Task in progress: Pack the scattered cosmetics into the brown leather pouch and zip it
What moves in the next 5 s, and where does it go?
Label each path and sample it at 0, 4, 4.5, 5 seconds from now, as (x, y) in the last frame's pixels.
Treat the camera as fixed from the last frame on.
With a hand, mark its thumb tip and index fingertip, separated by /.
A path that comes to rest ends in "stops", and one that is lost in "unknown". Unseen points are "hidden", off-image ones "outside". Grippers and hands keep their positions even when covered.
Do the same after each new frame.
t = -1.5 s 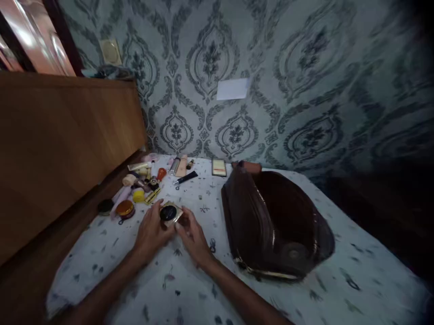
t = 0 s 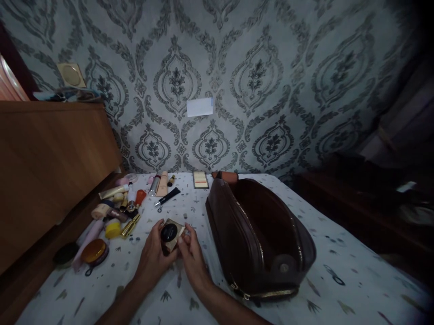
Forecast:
square gold jar with black lid: (171, 235) hidden (165, 245) (182, 255)
brown leather pouch: (259, 237) (258, 239) (257, 238) (266, 257)
left hand: (176, 245)/(162, 221) (254, 305)/(268, 282) (253, 308)/(260, 291) (188, 270)/(190, 243)

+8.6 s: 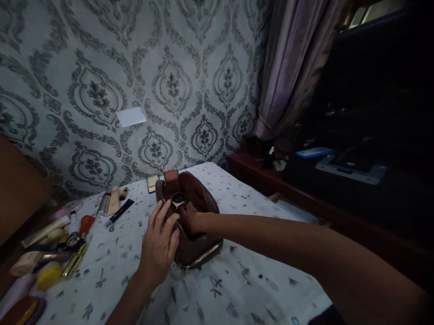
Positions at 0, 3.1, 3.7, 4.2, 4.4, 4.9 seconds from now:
brown leather pouch: (190, 217) (189, 218) (190, 217) (198, 212) (198, 211) (201, 203)
left hand: (173, 227)/(180, 216) (172, 228)/(180, 221) (171, 228)/(180, 222) (173, 228)/(180, 218) (174, 232)/(177, 213) (124, 251)/(130, 238)

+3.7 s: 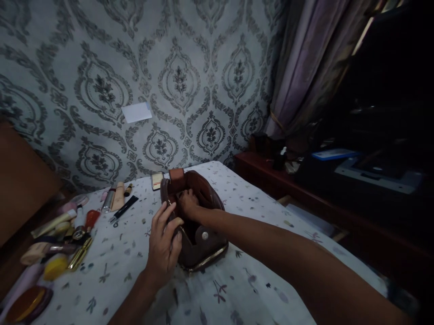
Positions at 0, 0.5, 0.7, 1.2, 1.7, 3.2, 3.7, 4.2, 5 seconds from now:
brown leather pouch: (194, 217) (203, 212) (203, 210) (205, 202) stops
clear jar with pink lid: hidden hidden hidden hidden hidden hidden hidden (91, 188) (110, 232)
left hand: (175, 230)/(184, 223) (177, 229)/(185, 219) (178, 234)/(181, 214) (127, 249)/(133, 236) (103, 253)/(110, 244) unknown

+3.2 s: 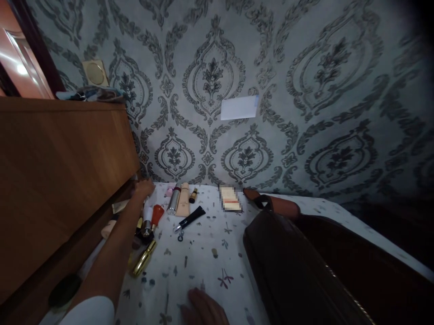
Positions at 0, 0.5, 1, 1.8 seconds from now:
clear jar with pink lid: hidden hidden (166, 185) (214, 307)

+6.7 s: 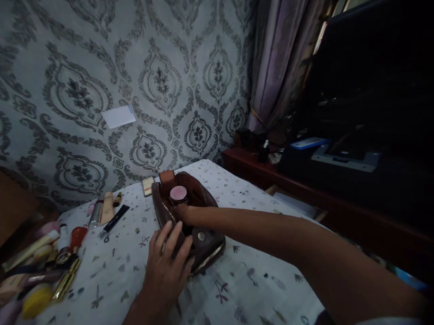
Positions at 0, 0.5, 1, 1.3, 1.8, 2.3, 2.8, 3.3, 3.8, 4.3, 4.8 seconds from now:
brown leather pouch: (190, 221) (189, 220) (190, 220) (189, 219) (191, 216) (194, 208) stops
round pink jar: (50, 228) (50, 228) (50, 228) (50, 228) (50, 228) (50, 228) (51, 226) (53, 223) (61, 213) (108, 258) (114, 253)
left hand: (186, 251)/(191, 239) (186, 251)/(191, 238) (185, 251)/(191, 238) (184, 253)/(191, 242) (173, 259)/(169, 237) (87, 246)/(82, 234) (61, 229)/(55, 225) (59, 221)/(53, 221) (60, 209)/(62, 209) (98, 249)/(106, 251) (93, 259)/(108, 253)

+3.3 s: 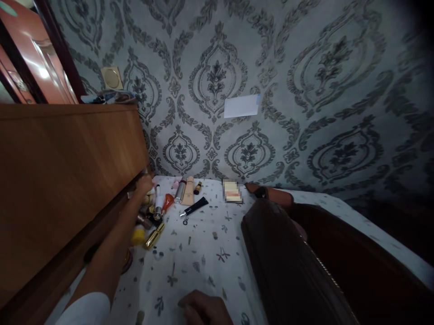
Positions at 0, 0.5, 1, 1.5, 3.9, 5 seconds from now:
brown leather pouch: (322, 265) (322, 265) (322, 265) (322, 265) (322, 265) (319, 293)
round pink jar: (152, 181) (163, 179) (195, 254) (207, 260) outside hidden
left hand: (156, 183)/(152, 180) (164, 176)/(163, 175) (195, 243)/(194, 245) (193, 254)/(197, 251) unknown

